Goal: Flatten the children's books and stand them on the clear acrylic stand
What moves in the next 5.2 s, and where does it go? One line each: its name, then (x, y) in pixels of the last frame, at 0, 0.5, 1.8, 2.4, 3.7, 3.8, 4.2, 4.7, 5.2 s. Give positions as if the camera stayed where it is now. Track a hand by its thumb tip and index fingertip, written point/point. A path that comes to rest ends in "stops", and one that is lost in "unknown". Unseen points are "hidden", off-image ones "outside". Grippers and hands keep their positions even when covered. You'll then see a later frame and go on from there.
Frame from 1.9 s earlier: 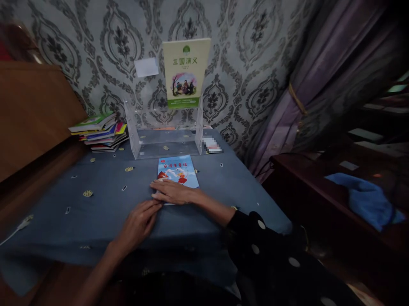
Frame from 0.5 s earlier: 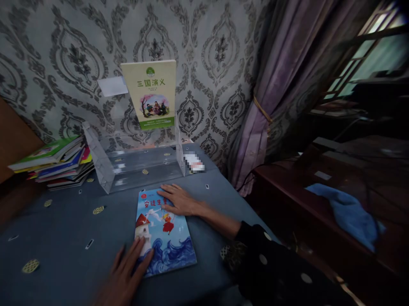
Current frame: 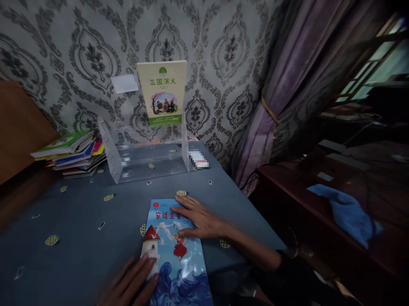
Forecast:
blue fairy tale book: (174, 249) (169, 224) (172, 203) stops
left hand: (146, 295)/(159, 275) (130, 224)/(135, 205) (158, 185)/(153, 177) (156, 187)/(156, 183) (176, 182)/(183, 178) (176, 182)/(184, 178) (178, 181)/(184, 177) (178, 182)/(184, 179) (179, 187)/(186, 184)
right hand: (177, 237)/(171, 208) (202, 232)/(185, 213) (185, 209)/(190, 210) (179, 188)/(178, 181) (184, 182)/(178, 179) (185, 182)/(178, 179) (186, 182)/(179, 179) (187, 183)/(180, 180) (190, 188)/(183, 185)

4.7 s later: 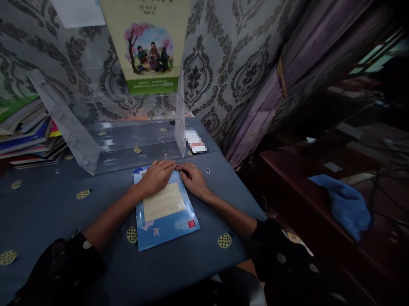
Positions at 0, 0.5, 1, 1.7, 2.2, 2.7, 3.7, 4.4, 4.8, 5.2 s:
blue fairy tale book: (164, 203) (164, 203) (164, 203) (164, 203) (164, 203) (164, 203) (156, 210) (151, 207) (148, 199) (148, 199)
left hand: (171, 172)/(177, 168) (172, 179)/(181, 174) (176, 189)/(185, 184) (184, 216)/(193, 209) (186, 241)/(199, 229) (160, 257)/(177, 240) (122, 223)/(136, 211) (167, 183)/(168, 177) (183, 208)/(180, 190) (183, 205)/(183, 198)
right hand: (181, 173)/(173, 170) (185, 179)/(176, 176) (190, 189)/(180, 187) (200, 211)/(190, 209) (206, 228)/(195, 224) (192, 208)/(182, 203) (189, 186)/(183, 182) (192, 185)/(185, 183) (192, 184)/(184, 181) (193, 183)/(185, 179)

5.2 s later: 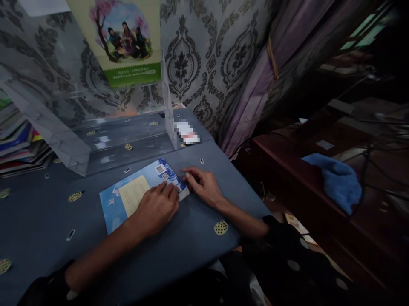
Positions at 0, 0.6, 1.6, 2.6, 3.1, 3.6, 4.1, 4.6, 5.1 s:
blue fairy tale book: (142, 195) (145, 201) (156, 210) (142, 225) (140, 165) (146, 158) (148, 153) (151, 153) (151, 152)
left hand: (177, 197)/(177, 190) (132, 187)/(131, 177) (138, 205)/(142, 187) (88, 219)/(127, 211) unknown
right hand: (185, 174)/(178, 171) (180, 184)/(175, 183) (173, 240)/(163, 214) (170, 244)/(160, 226) (168, 137)/(172, 154) (169, 142)/(169, 151) (169, 154)/(167, 157) (166, 157)/(166, 154) (163, 159)/(165, 152)

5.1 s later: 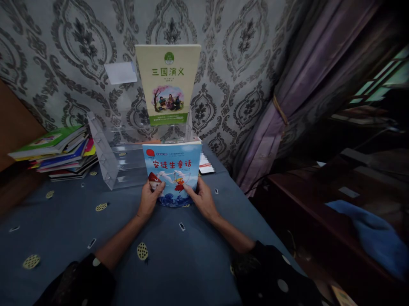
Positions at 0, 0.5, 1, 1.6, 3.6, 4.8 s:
blue fairy tale book: (173, 176) (173, 176) (171, 179) (171, 177) (169, 178) (160, 61)
left hand: (165, 182)/(160, 184) (165, 182)/(160, 184) (163, 181)/(160, 179) (161, 178)/(159, 177) (152, 196)/(154, 189) (141, 67)/(142, 68)

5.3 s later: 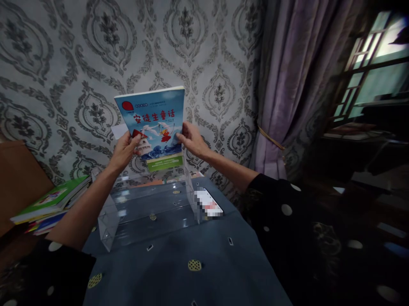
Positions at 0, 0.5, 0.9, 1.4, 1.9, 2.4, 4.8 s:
blue fairy tale book: (155, 128) (158, 134) (158, 143) stops
left hand: (142, 135)/(142, 134) (143, 140)/(144, 138) (144, 145)/(141, 142) (146, 146)/(146, 147) (145, 146)/(146, 147) (146, 145)/(147, 146) (48, 201)/(50, 200)

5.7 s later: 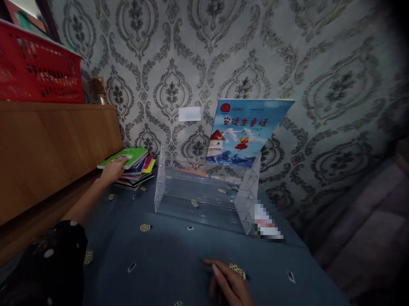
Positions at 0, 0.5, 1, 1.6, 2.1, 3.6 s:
bright green picture book: (124, 158) (113, 189) (112, 215) (112, 248) (148, 289) outside
left hand: (122, 168)/(128, 159) (106, 216)/(117, 197) unknown

